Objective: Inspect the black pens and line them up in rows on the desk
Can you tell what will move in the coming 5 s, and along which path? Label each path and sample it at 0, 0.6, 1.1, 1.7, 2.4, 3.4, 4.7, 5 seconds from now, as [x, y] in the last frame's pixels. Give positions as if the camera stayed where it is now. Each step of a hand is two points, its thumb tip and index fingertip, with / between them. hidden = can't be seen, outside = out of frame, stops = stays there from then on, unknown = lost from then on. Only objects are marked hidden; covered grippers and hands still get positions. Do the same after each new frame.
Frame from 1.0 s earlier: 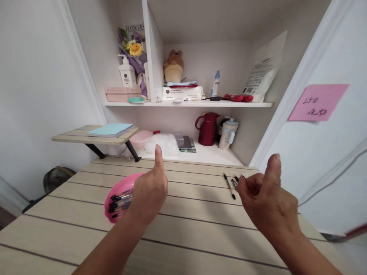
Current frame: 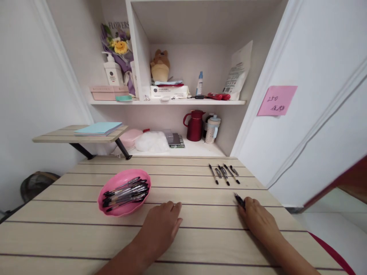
small bunch of black pens: [241, 202] [233, 199] [259, 202] [243, 210] [158, 177] [155, 183] [148, 179] [145, 180]
bunch of black pens and caps: [224, 173] [224, 173] [224, 173] [224, 173] [224, 173] [224, 173] [193, 170] [169, 174]
left hand: [178, 220]/[182, 206] [183, 229]/[185, 223] [181, 227]/[184, 222] [181, 230]/[184, 225] [152, 199]/[157, 196] [155, 188]/[161, 177] [170, 191]/[167, 182] [165, 190]/[164, 184]
right hand: [243, 206]/[246, 208] [240, 208]/[239, 209] [256, 206]/[263, 211] [250, 218]/[250, 221] [164, 184]/[163, 183] [157, 188]/[160, 183] [193, 174]/[195, 170] [169, 180]/[171, 174]

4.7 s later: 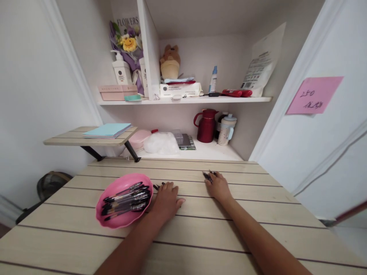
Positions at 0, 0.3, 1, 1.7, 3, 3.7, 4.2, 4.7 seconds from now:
small bunch of black pens: [159, 186] [156, 187] [156, 193] [155, 199] [159, 211] [159, 211] [159, 211] hidden
bunch of black pens and caps: [209, 176] [182, 181] [167, 193] [171, 208] stops
left hand: [183, 200]/[179, 189] [177, 199]/[175, 191] [164, 208]/[169, 197] [167, 220]/[174, 217] [157, 162]/[162, 186] [161, 161]/[162, 184] [167, 173]/[157, 185] [171, 196]/[173, 202]
right hand: [208, 181]/[209, 175] [181, 187]/[183, 179] [172, 198]/[168, 187] [191, 197]/[187, 195] [273, 168]/[255, 187] [274, 167]/[259, 185] [187, 199]/[190, 205] [181, 197]/[180, 195]

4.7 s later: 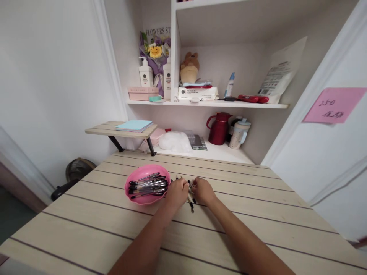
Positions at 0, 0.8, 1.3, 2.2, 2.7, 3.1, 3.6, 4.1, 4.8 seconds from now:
black pen: hidden hidden [197, 184] [243, 187] [250, 188] [266, 174] [275, 174] [274, 180] [274, 188]
clear and black pen cap: hidden [188, 177] [187, 178] [232, 195] [242, 194] [263, 180] [270, 178] [266, 180] [269, 176]
left hand: [188, 185]/[188, 190] [189, 176]/[186, 178] [188, 175]/[185, 178] [236, 193]/[230, 192] [240, 197]/[235, 194] [244, 215]/[241, 212] [243, 218]/[243, 215] stops
right hand: [194, 188]/[194, 187] [198, 194]/[198, 193] [206, 196]/[203, 193] [238, 200]/[242, 206] [248, 201]/[254, 208] [267, 184]/[269, 189] [277, 182]/[283, 186] [273, 188]/[276, 192] [273, 179]/[273, 183]

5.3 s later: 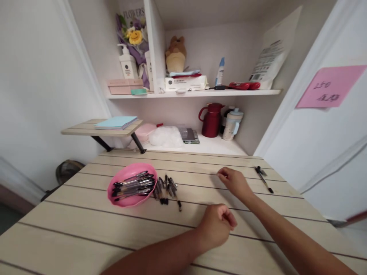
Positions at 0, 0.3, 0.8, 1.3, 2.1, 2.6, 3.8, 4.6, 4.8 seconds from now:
black pen: hidden hidden hidden hidden hidden hidden [170, 191] [254, 175] [253, 174]
left hand: [227, 227]/[234, 227] [210, 246]/[222, 252] [177, 204]/[184, 205] [183, 211]/[189, 214] [180, 209]/[187, 211] [172, 198]/[178, 198] [165, 188]/[168, 183] [176, 197]/[182, 198] [176, 197]/[182, 197]
right hand: [220, 176]/[219, 177] [184, 188]/[180, 184] [196, 182]/[192, 181] [277, 183]/[274, 183] [280, 176]/[278, 177] unknown

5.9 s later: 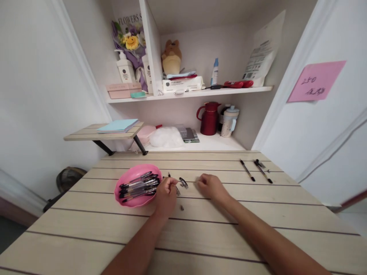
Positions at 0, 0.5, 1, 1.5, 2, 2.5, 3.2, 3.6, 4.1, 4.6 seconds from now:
clear and black pen cap: [183, 183] [201, 168] [250, 163] stops
right hand: [201, 181]/[202, 186] [208, 171]/[207, 172] [252, 166]/[253, 168] [250, 173]/[253, 177] [249, 174]/[253, 180] [186, 191]/[183, 195] [204, 182]/[201, 183] [262, 172]/[261, 172] [259, 171]/[256, 171] [265, 168]/[266, 168]

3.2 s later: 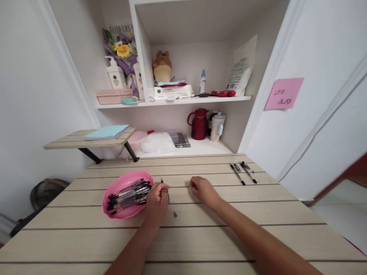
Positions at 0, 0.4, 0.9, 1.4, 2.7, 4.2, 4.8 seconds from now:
black pen: hidden hidden hidden hidden [163, 183] [218, 177] [223, 173]
clear and black pen cap: hidden hidden hidden hidden [172, 192] [226, 167] [227, 168]
left hand: [164, 192]/[169, 190] [166, 191]/[171, 191] [167, 192]/[172, 191] [166, 191]/[171, 191] [164, 192]/[168, 190] [220, 183]/[220, 183] [227, 178]/[225, 178]
right hand: [197, 187]/[193, 188] [247, 174]/[247, 174] [245, 174]/[243, 174] [250, 170]/[250, 170] [177, 198]/[177, 196] [232, 171]/[231, 170] [236, 175]/[232, 173]

